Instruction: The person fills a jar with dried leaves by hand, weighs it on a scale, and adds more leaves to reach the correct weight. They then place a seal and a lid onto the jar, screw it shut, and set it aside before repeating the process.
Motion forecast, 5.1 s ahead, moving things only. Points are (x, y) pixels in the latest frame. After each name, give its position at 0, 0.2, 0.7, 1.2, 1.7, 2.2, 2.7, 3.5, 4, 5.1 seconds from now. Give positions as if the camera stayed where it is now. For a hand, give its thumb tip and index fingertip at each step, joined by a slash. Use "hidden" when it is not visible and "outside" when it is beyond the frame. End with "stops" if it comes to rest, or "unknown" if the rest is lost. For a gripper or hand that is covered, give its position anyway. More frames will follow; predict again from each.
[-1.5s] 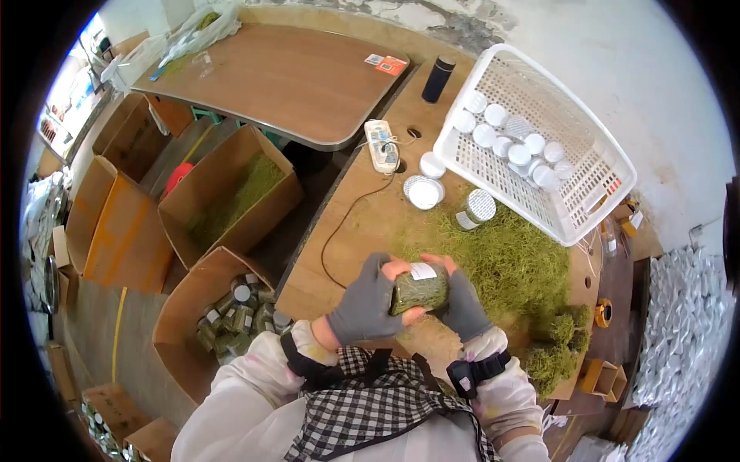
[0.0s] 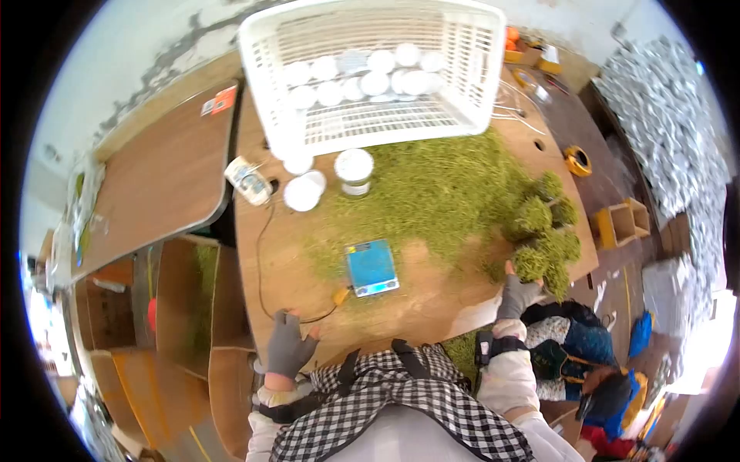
clear jar of dried leaves: (527, 266) (491, 262) (372, 251) (375, 251) (375, 251) (372, 253) stops
handful of dried green leaves: hidden hidden hidden hidden hidden hidden hidden (426, 206) (370, 238) hidden
left hand: (317, 328)/(297, 308) (313, 337)/(295, 318) (303, 335)/(284, 317) (307, 329)/(290, 312) (314, 325)/(295, 306) (364, 271)/(350, 233) (365, 262)/(357, 240) (367, 262)/(355, 242) (366, 261)/(344, 237) (358, 268)/(345, 240)
right hand: (508, 259)/(532, 262) (466, 268)/(496, 251) (358, 273)/(385, 231) (412, 308)/(409, 294) (433, 304)/(424, 278) (371, 262)/(375, 227) (372, 251)/(379, 246) (410, 228)/(420, 215) (377, 243)/(381, 226) (409, 251)/(413, 229)

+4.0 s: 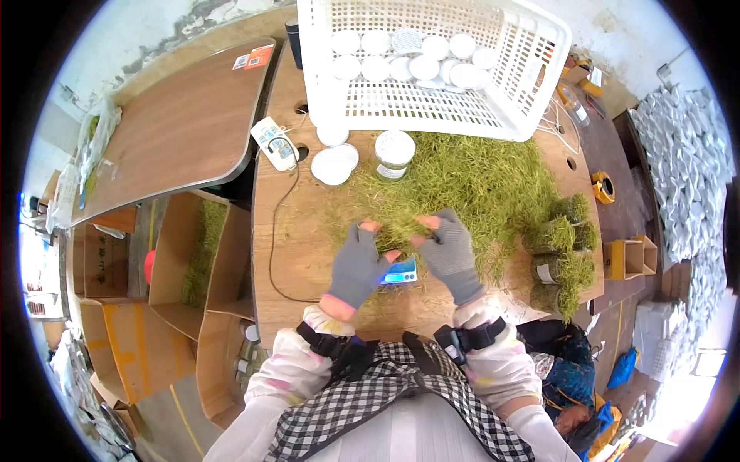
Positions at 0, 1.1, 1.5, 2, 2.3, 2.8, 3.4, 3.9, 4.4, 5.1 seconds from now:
left hand: (395, 251)/(376, 221) (388, 257)/(380, 226) (323, 281)/(300, 256) (319, 298)/(300, 277) (323, 300)/(306, 278) (320, 303)/(301, 281) (322, 298)/(306, 276) (326, 294)/(311, 272) (334, 290)/(319, 268) (384, 256)/(389, 230)
right hand: (412, 235)/(419, 218) (440, 248)/(448, 226) (457, 252)/(462, 230) (427, 291)/(417, 270) (471, 272)/(478, 251) (457, 250)/(465, 241) (493, 260)/(502, 261) (475, 260)/(493, 258) (469, 230)/(468, 230) (402, 246)/(404, 229)

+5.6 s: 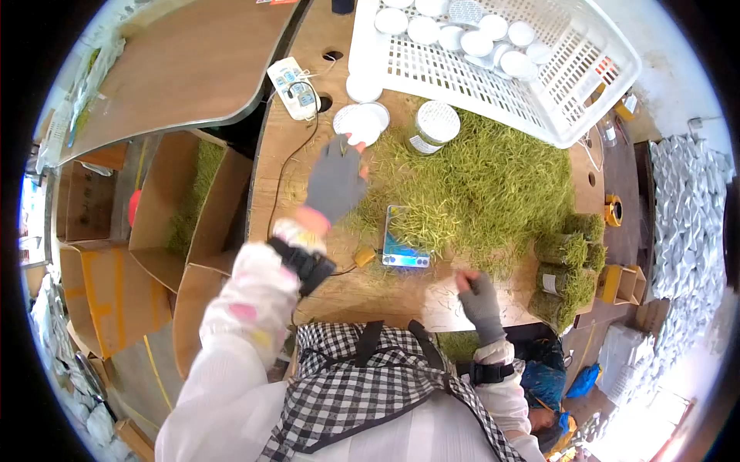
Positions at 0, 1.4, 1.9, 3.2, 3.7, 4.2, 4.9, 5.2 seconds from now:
clear jar of dried leaves: (422, 226) (427, 230) (430, 226) (421, 224) (417, 239) stops
round silver jar lid with white inside: (356, 125) (356, 125) (356, 125) (333, 225) (397, 261) (471, 219) (442, 210) (451, 206)
left hand: (364, 166)/(361, 142) (428, 247)/(411, 203) (418, 240)/(424, 216) (333, 246)/(326, 236) (384, 276)/(377, 264) (402, 253)/(381, 223) (406, 241)/(400, 232) (413, 251)/(399, 220)
right hand: (458, 280)/(458, 271) (431, 251)/(448, 219) (433, 236)/(447, 218) (436, 232)/(435, 208) (408, 298)/(420, 230) (471, 212)/(473, 197) (432, 206)/(453, 183) (446, 194)/(452, 182)

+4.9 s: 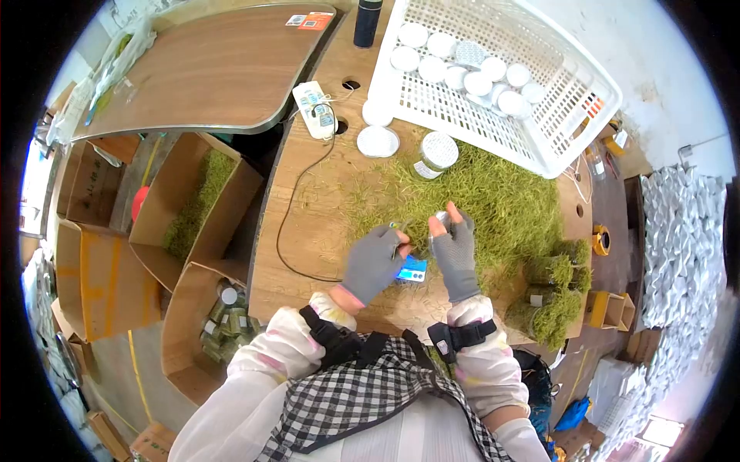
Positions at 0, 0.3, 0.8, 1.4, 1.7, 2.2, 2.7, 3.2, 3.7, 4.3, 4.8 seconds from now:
clear jar of dried leaves: (415, 238) (417, 238) (408, 240) (396, 243) (384, 233) (393, 250) (419, 266) (417, 268) (415, 286) (407, 257) (409, 273)
round silver jar lid with white inside: (438, 230) (445, 226) (410, 230) (410, 243) (417, 235) (449, 242) (476, 249) (481, 263) (476, 289) (461, 254) (469, 262)
left hand: (407, 247)/(402, 239) (413, 255)/(403, 226) (408, 253)/(403, 242) (409, 261)/(395, 227) (371, 234)/(357, 210) (376, 242)/(367, 218) (411, 293)/(375, 231) (394, 260)/(372, 214) (385, 245)/(388, 224) (381, 236)/(382, 212) (400, 269)/(384, 222)
right hand: (431, 218)/(450, 201) (443, 207)/(449, 201) (403, 231)/(413, 201) (396, 262)/(404, 207) (398, 247)/(416, 202) (445, 227)/(436, 193) (494, 203)/(443, 187) (482, 227)/(457, 191) (480, 259)/(460, 221) (484, 257)/(491, 185) (494, 214)/(451, 192)

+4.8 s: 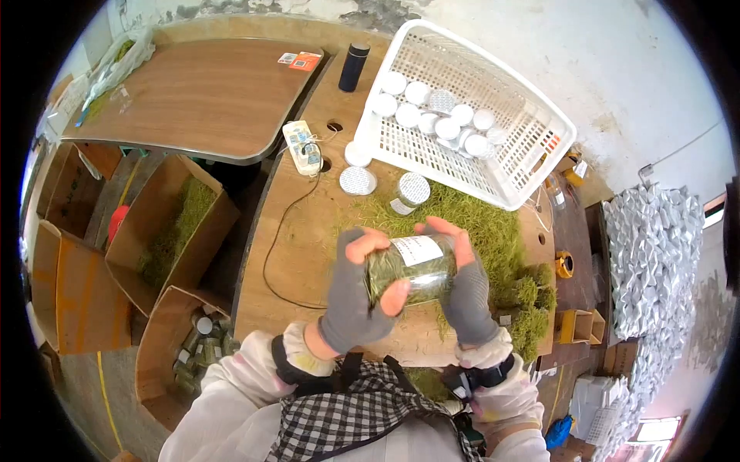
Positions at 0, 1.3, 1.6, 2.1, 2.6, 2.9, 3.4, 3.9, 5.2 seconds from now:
clear jar of dried leaves: (409, 269) (413, 284) (394, 271) (354, 288) (334, 309) (213, 343) hidden hidden hidden
clear jar of dried leaves: (521, 341) (521, 341) (521, 341) (521, 341) (521, 341) (521, 341) (521, 341) (521, 337) (395, 271)
round silver jar lid with white inside: (450, 266) (439, 278) (415, 253) (377, 273) (355, 290) (225, 324) hidden hidden hidden
left hand: (398, 272)/(383, 237) (400, 260)/(407, 269) (395, 297)/(378, 260) (326, 273)/(333, 275) (299, 295)/(307, 301) (195, 343)/(195, 346) (268, 299)/(244, 277) (332, 293)/(318, 267) (304, 293)/(289, 273)
right hand: (466, 230)/(431, 217) (461, 316)/(450, 312) (450, 323)/(448, 320) (385, 284)/(384, 269) (382, 294)/(384, 293) (416, 314)/(416, 310) (452, 353)/(459, 353) (497, 331)/(514, 338) (409, 306)/(425, 289)

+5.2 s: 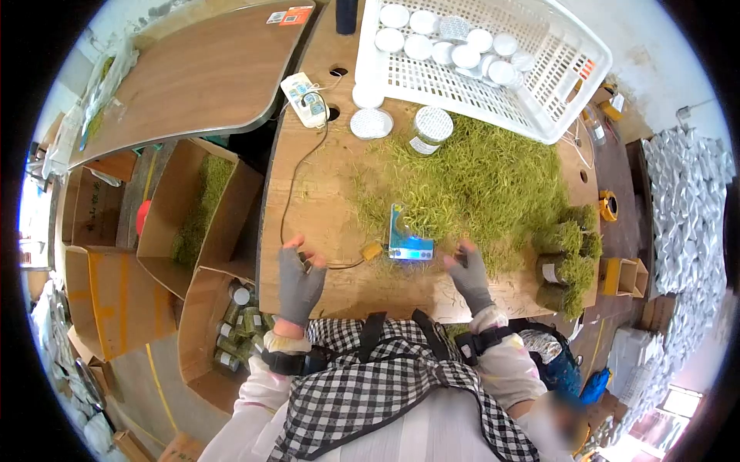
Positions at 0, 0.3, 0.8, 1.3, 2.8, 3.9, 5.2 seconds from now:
left hand: (320, 257)/(302, 237) (361, 247)/(348, 223) (422, 216)/(411, 191) (422, 219)/(423, 202) (363, 234)/(359, 221) (351, 240)/(347, 228) (425, 235)/(436, 196)
right hand: (441, 258)/(459, 237) (445, 277)/(451, 263) (432, 244)/(456, 211) (438, 224)/(445, 208) (472, 249)/(478, 245) (458, 269)/(487, 232) (437, 224)/(444, 207)

